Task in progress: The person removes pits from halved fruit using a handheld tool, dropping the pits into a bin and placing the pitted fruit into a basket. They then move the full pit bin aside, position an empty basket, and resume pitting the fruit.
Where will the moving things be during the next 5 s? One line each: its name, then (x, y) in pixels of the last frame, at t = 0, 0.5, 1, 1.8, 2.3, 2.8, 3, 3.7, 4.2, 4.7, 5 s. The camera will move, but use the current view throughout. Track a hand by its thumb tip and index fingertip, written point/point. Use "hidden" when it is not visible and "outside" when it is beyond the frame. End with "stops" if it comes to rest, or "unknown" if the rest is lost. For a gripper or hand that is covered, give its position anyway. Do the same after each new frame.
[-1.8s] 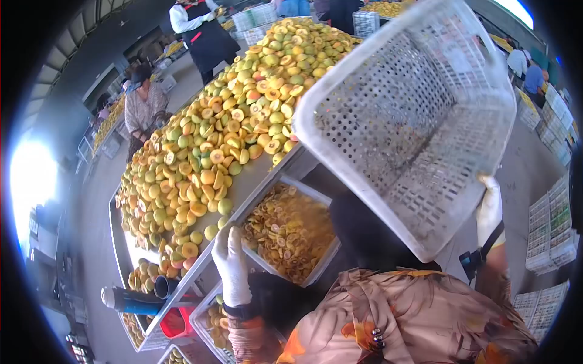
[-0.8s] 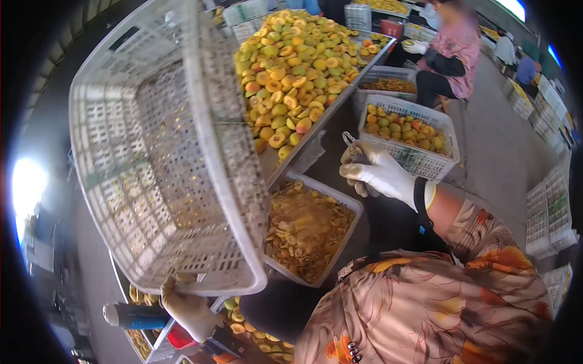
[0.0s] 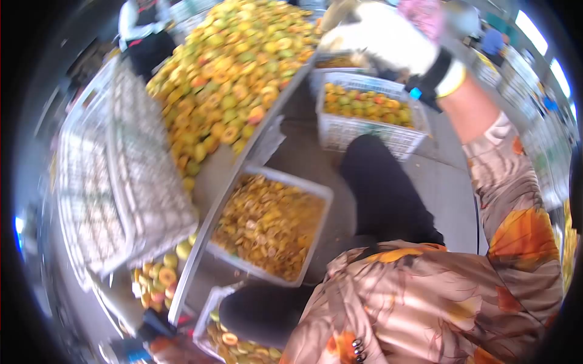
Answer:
empty white plastic basket: (123, 168) (127, 181) stops
white bin of fruit pits: (269, 226) (263, 230) (271, 226) (302, 203) (305, 198) (315, 182) (315, 180) (315, 181) (316, 177) stops
metal pitting tool: hidden hidden hidden (365, 206) (368, 202) (380, 196) (377, 179) (382, 170) (385, 164) (383, 169) (382, 167)
left hand: (98, 269)/(106, 264) (164, 304)/(166, 292) (205, 265)/(210, 260) (248, 225)/(241, 237) (261, 227)/(247, 235) (278, 208)/(263, 217) (277, 209)/(264, 217) (278, 211)/(265, 216) (267, 202)/(259, 204) (269, 210)/(262, 213) (270, 209)/(259, 214)
right hand: (327, 48)/(329, 48) (317, 250)/(313, 246) (319, 245)/(317, 239) (373, 206)/(366, 207) (374, 199)/(366, 201) (389, 192)/(381, 193) (384, 184)/(379, 183) (384, 177)/(382, 180) (377, 177)/(375, 174) (379, 178)/(380, 178) (380, 175)/(384, 176)

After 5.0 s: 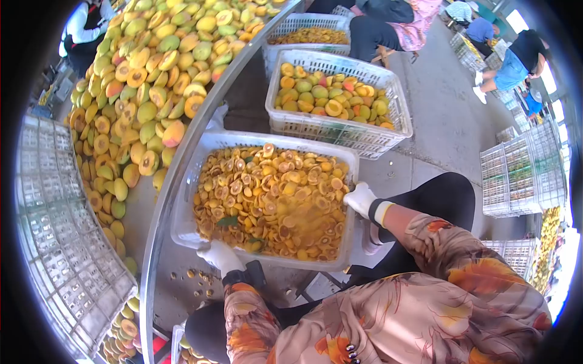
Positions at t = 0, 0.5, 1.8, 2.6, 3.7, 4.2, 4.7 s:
white bin of fruit pits: (269, 200) (277, 200) (369, 184) (357, 182) (355, 173) (358, 181) (347, 184)
metal pitting tool: (351, 187) (357, 187) (466, 149) hidden (396, 222) (392, 229) (426, 179)
left hand: (213, 241)/(203, 245) (217, 240)/(209, 236) (282, 212)/(260, 223) (287, 200)/(279, 201) (139, 249)/(150, 245) (211, 222)/(205, 209) (301, 155)/(278, 144)
right hand: (347, 199)/(352, 196) (353, 199)/(353, 193) (464, 159)/(464, 151) (436, 197)/(439, 197) (387, 233)/(392, 223) (389, 236)/(392, 228) (422, 187)/(423, 182)

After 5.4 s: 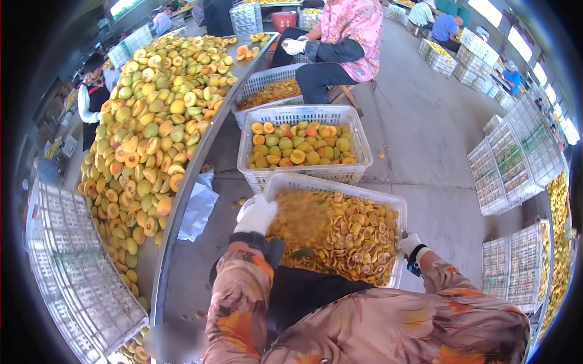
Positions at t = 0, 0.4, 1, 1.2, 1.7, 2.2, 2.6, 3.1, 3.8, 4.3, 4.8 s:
white bin of fruit pits: (334, 232) (350, 239) (340, 232) (344, 221) (344, 221) (390, 227) (408, 234) (409, 234) (414, 238) (434, 259) (430, 256)
metal pitting tool: (404, 235) (411, 238) (335, 198) (241, 229) (250, 242) hidden hidden hidden hidden hidden hidden
left hand: (272, 203)/(266, 203) (305, 167)/(296, 158) (195, 272)/(199, 270) (215, 292)/(218, 291) (215, 334)/(213, 331) (215, 329)/(215, 327) (219, 325)/(217, 321) (217, 329)/(222, 326) (218, 336)/(223, 332) (218, 323)/(220, 322) (222, 323)/(221, 323)
right hand: (397, 245)/(399, 239) (405, 246)/(408, 242) (339, 203)/(343, 198) (253, 231)/(254, 230) (256, 242)/(261, 242) (314, 262)/(318, 257) (336, 262)/(339, 254) (351, 233)/(354, 228) (362, 262)/(363, 259) (402, 314)/(406, 314) (433, 207)/(437, 208)

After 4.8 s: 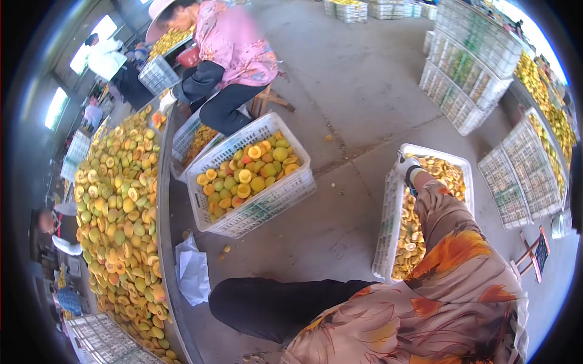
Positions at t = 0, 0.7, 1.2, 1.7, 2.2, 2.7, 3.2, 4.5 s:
empty white plastic basket: (114, 344) (114, 344) (114, 344) (114, 344) outside outside (174, 359) (242, 315)
white bin of fruit pits: (424, 211) (412, 211) (387, 200) (381, 169) stops
metal pitting tool: hidden hidden hidden hidden (183, 308) (153, 346) outside hidden
left hand: outside/(250, 363) (262, 353)/(262, 351) (229, 347)/(230, 347) outside outside outside unknown
right hand: (398, 166)/(404, 163) (381, 186)/(387, 182) (350, 202)/(354, 196) (256, 245)/(253, 229) (190, 317)/(185, 304) (160, 362)/(155, 347) (231, 360)/(232, 350) (246, 275)/(250, 266)

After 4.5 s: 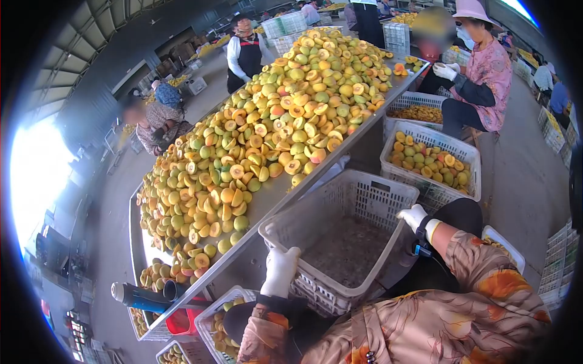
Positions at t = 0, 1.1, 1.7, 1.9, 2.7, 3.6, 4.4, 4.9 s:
empty white plastic basket: (339, 237) (304, 235) (296, 244) (308, 238) (301, 225) stops
metal pitting tool: hidden (342, 198) hidden hidden (321, 218) (274, 235) (281, 247) (282, 254)
yellow peach half: hidden hidden hidden hidden (223, 194) (263, 249) stops
left hand: (294, 252)/(290, 257) (303, 280)/(303, 282) (329, 285)/(325, 278) (340, 280)/(338, 272) (239, 201)/(233, 198) (264, 251)/(253, 237) (250, 245)/(249, 233) (246, 244)/(251, 236)
right hand: (397, 216)/(401, 213) (337, 208)/(340, 203) (336, 229)/(339, 223) (351, 225)/(355, 218) (323, 227)/(325, 221) (276, 255)/(275, 242) (287, 261)/(285, 247) (283, 265)/(284, 255)

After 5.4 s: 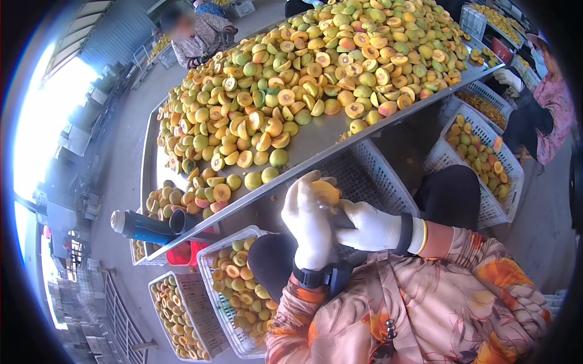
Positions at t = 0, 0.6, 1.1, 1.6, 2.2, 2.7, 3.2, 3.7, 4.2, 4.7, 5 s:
metal pitting tool: (335, 215) (363, 191) (345, 199) (363, 197) (362, 197) (340, 182) (349, 216) (355, 227) (362, 225) (364, 213) (363, 201)
yellow peach half: (324, 193) (325, 171) (321, 185) hidden hidden hidden hidden hidden hidden hidden hidden
yellow peach half: hidden hidden hidden hidden (265, 141) (295, 165) (332, 205) (343, 210) (355, 203) (303, 212) hidden
left hand: (303, 180)/(318, 175) (297, 161)/(316, 154) (304, 177)/(306, 173) (255, 170)/(242, 164) (276, 142)/(257, 144) (287, 158)/(292, 153) (311, 200)/(317, 181) (324, 206)/(327, 187) (340, 189)/(353, 178) (306, 199)/(305, 195) (236, 216)/(225, 210)
right hand: (333, 232)/(331, 217) (384, 220)/(381, 221) (366, 202)/(366, 194) (377, 205)/(377, 197) (371, 203)/(372, 195) (343, 203)/(346, 188) (350, 231)/(356, 219) (353, 244)/(352, 230) (362, 253)/(354, 243) (387, 237)/(386, 234) (374, 214)/(376, 208)

